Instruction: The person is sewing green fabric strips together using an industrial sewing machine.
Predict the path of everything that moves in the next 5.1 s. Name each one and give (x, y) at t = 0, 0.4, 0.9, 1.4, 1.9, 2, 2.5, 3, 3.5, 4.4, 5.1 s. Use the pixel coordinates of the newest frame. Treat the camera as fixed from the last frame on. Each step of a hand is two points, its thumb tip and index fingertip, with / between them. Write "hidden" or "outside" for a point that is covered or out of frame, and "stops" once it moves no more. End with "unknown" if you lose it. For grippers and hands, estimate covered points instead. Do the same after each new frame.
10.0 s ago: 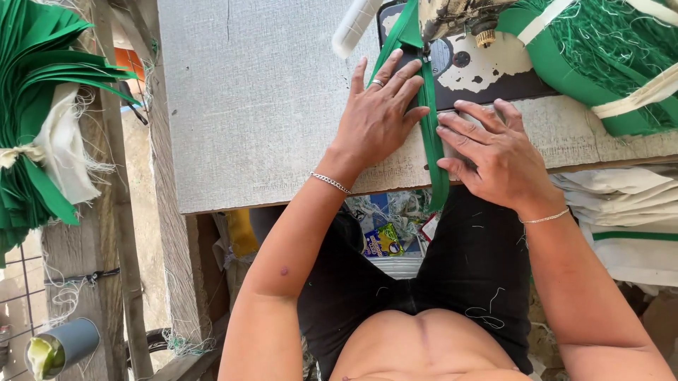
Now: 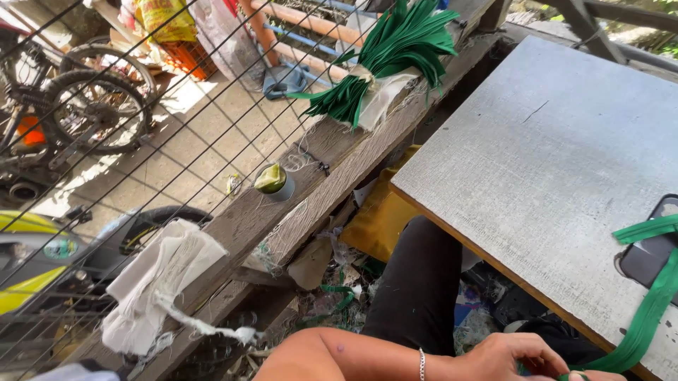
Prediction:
green zipper tape: (648, 312) (648, 312) (648, 312) (640, 328) (650, 324) (655, 325) (655, 320) stops
wide green fabric strip: hidden hidden hidden (638, 369) (656, 351) (660, 351) (664, 348) (671, 338) stops

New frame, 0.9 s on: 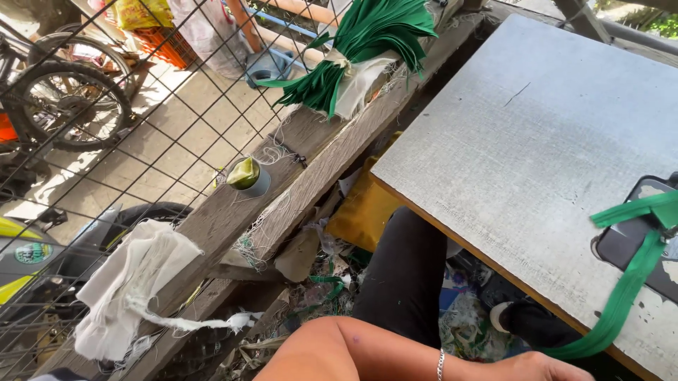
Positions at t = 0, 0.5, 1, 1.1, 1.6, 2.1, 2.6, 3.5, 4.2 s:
green zipper tape: (623, 298) (609, 320) (619, 316) (623, 317) (623, 312) stops
wide green fabric strip: hidden (609, 358) (627, 340) (631, 340) (634, 338) (639, 328) stops

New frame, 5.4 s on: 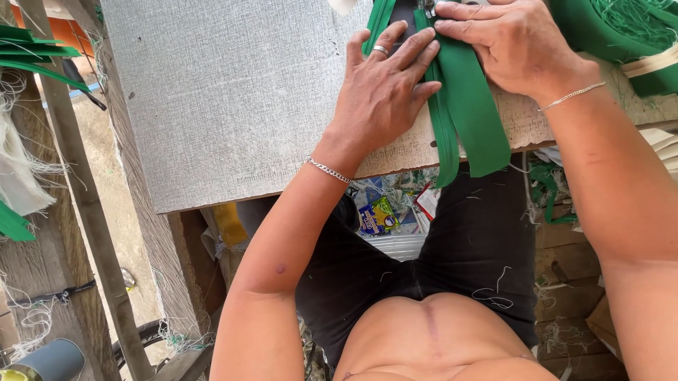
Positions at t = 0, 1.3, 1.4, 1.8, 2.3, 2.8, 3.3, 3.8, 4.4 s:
green zipper tape: (440, 111) (440, 105) (439, 109) (439, 110) (434, 105) (432, 111) (438, 115) (435, 142) (436, 152)
wide green fabric strip: (469, 101) (471, 89) (469, 91) (467, 84) (464, 100) (459, 110) (468, 110) (453, 117) (452, 125)
left hand: (440, 85)/(434, 41) (439, 73)/(433, 35) (439, 74)/(433, 37) (434, 73)/(430, 37) (471, 174)/(478, 172) (465, 176)/(459, 188) (442, 192)/(434, 183) (451, 195)/(461, 200) (447, 185)/(455, 188)

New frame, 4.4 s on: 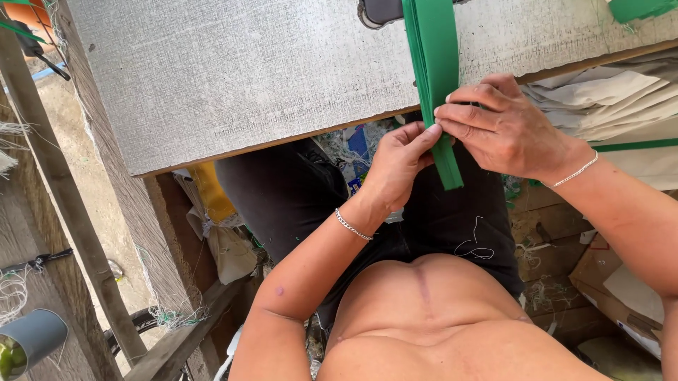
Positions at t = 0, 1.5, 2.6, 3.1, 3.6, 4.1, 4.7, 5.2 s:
green zipper tape: (425, 90) (432, 85) (433, 108) (422, 102) (424, 77) (421, 85) (428, 94) (424, 91)
wide green fabric strip: (441, 58) (449, 41) (443, 36) (438, 44) (443, 43) (442, 47) (442, 42) (439, 48)
left hand: (438, 126)/(445, 130) (424, 17)/(435, 8) (436, 76)/(431, 72) (423, 110)/(428, 77) (432, 132)/(442, 123) (429, 137)/(440, 131) (425, 120)/(430, 96) (429, 131)/(428, 94)

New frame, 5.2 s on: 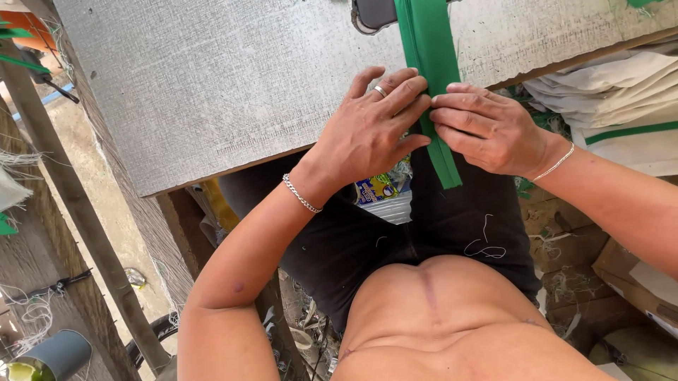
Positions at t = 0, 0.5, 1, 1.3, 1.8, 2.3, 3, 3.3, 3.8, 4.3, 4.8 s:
green zipper tape: (424, 95) (425, 96) (425, 92) (426, 89) (423, 88) (423, 96) (432, 98) (429, 97) (432, 87) (438, 99) (430, 96)
wide green fabric strip: (438, 51) (441, 47) (439, 50) (439, 47) (440, 48) (440, 58) (446, 51) (443, 57) (448, 61) (450, 57) (447, 62)
left hand: (431, 136)/(428, 99) (429, 119)/(440, 67) (412, 25)/(388, 19) (414, 38)/outside (417, 52)/(421, 2) (410, 31)/(406, 14) (428, 105)/(434, 65) (422, 128)/(442, 102) (443, 115)/(443, 115) (420, 110)/(440, 102) (419, 61)/(419, 20)
right hand: (442, 139)/(433, 127) (441, 136)/(433, 129) (440, 133)/(436, 129) (442, 129)/(439, 127) (438, 128)/(437, 129) (437, 128)/(437, 129) (446, 134)/(441, 128) (446, 132)/(444, 129) (456, 127)/(449, 123) (460, 136)/(449, 131) (448, 139)/(447, 138)

